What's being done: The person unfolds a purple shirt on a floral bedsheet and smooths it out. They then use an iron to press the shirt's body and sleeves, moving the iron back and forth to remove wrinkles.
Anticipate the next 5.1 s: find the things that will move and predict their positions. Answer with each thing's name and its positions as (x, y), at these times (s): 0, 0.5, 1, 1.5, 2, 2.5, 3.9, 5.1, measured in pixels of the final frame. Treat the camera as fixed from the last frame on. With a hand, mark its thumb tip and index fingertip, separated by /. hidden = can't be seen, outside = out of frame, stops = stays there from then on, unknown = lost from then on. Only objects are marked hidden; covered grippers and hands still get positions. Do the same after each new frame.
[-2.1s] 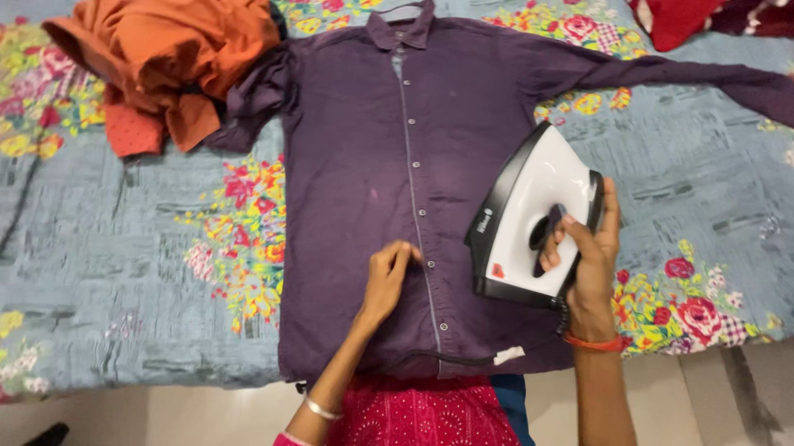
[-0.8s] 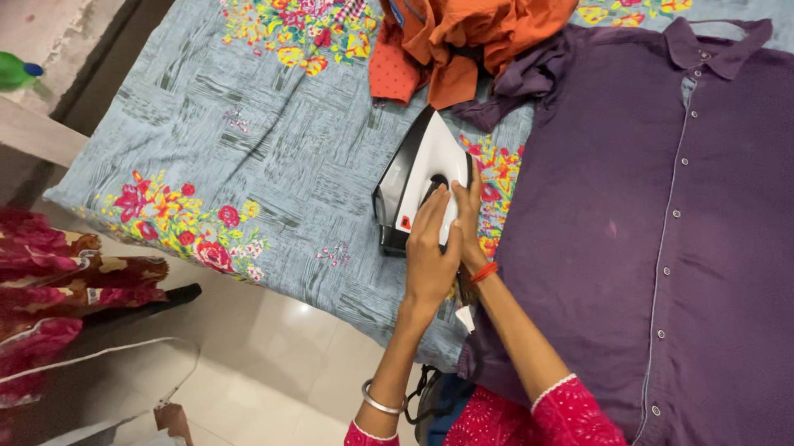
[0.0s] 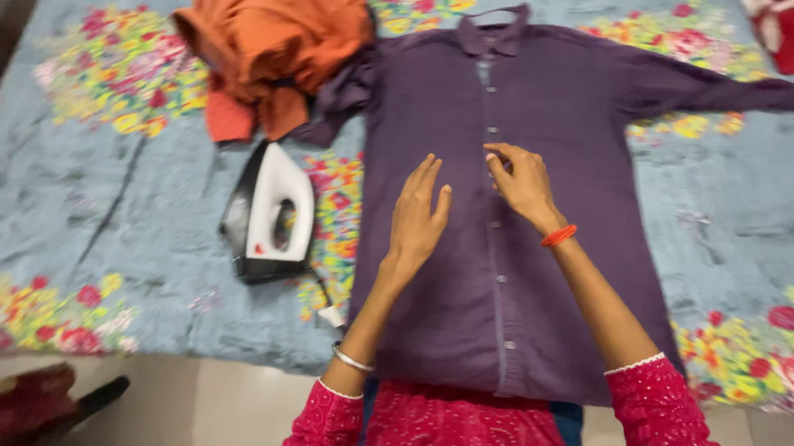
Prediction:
purple button-up shirt: (496, 198) (496, 198) (469, 186) (474, 184) (479, 180) (489, 177) (488, 195) (488, 195)
left hand: (446, 188)/(437, 161) (641, 160)/(646, 124) (679, 105)/(676, 84) (693, 119)/(716, 102) (698, 147)/(725, 125) (723, 145)/(721, 133) (736, 121)/(751, 82) (419, 217)/(401, 189)
right hand: (490, 156)/(486, 146) (759, 180)/(761, 165) outside outside outside outside outside (471, 192)/(470, 170)

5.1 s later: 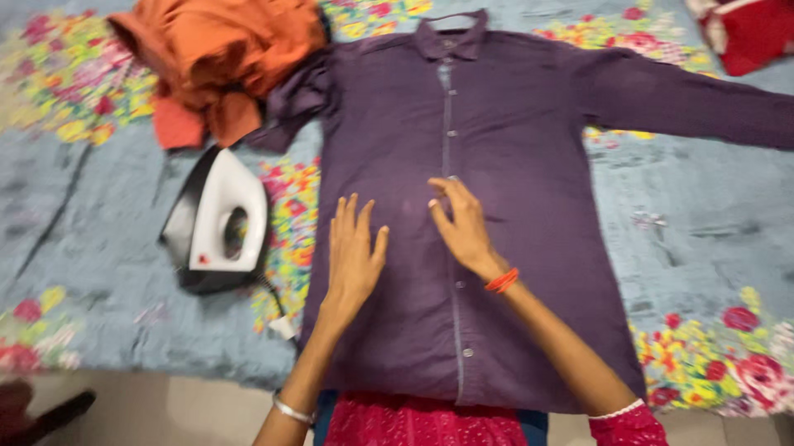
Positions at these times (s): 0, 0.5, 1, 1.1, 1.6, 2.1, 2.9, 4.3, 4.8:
white and black electric iron: (217, 223) (200, 228) (203, 235) (216, 230) (451, 176) (670, 176) (628, 94) (598, 79) (653, 99)
left hand: (383, 227)/(365, 199) (271, 255)/(233, 228) (264, 251)/(234, 234) (278, 253)/(248, 231) (476, 227)/(457, 183) (581, 171)/(582, 150) (560, 136)/(564, 100) (566, 140)/(558, 113) (595, 144)/(594, 121)
right hand: (432, 201)/(432, 179) (276, 265)/(268, 247) (273, 239)/(266, 247) (279, 233)/(273, 239) (463, 187)/(456, 189) (692, 171)/(681, 171) (633, 68)/(658, 28) (601, 53)/(601, 15) (654, 73)/(664, 35)

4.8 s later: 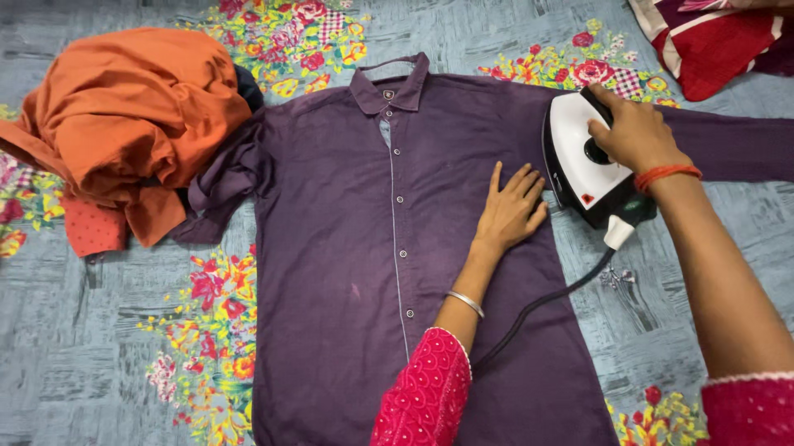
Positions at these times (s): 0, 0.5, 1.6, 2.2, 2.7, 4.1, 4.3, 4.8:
white and black electric iron: (592, 157) (608, 167) (653, 178) (693, 172) (709, 167) (763, 187) (789, 187) (780, 192)
left hand: (543, 202)/(539, 177) (537, 202)/(533, 190) (538, 202)/(535, 187) (546, 200)/(539, 180) (591, 210)/(606, 176) (588, 209)/(607, 177) (597, 198)/(606, 171) (651, 185)/(658, 147)
right hand: (590, 126)/(594, 86) (610, 136)/(618, 95) (666, 142)/(687, 100) (710, 137)/(738, 96) (729, 134)/(758, 94) outside outside outside

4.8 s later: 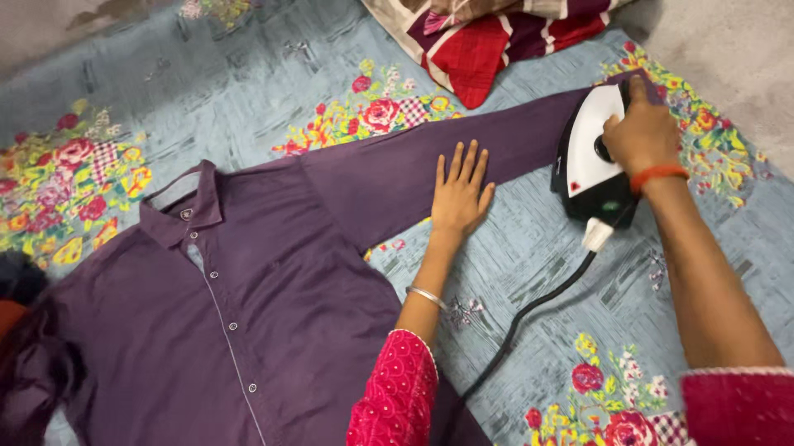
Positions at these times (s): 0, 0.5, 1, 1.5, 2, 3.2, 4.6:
white and black electric iron: (597, 151) (606, 125) (672, 155) (648, 122) (659, 130) (648, 137) (577, 149)
left hand: (493, 184)/(484, 147) (492, 184)/(483, 148) (487, 182)/(479, 145) (497, 181)/(482, 149) (507, 178)/(495, 142) (513, 179)/(496, 138) (498, 174)/(490, 137)
right hand: (615, 114)/(641, 74) (629, 83)/(644, 52) (681, 115)/(707, 81) (664, 80)/(682, 53) (669, 91)/(682, 56) (646, 96)/(659, 59) (596, 107)/(622, 73)

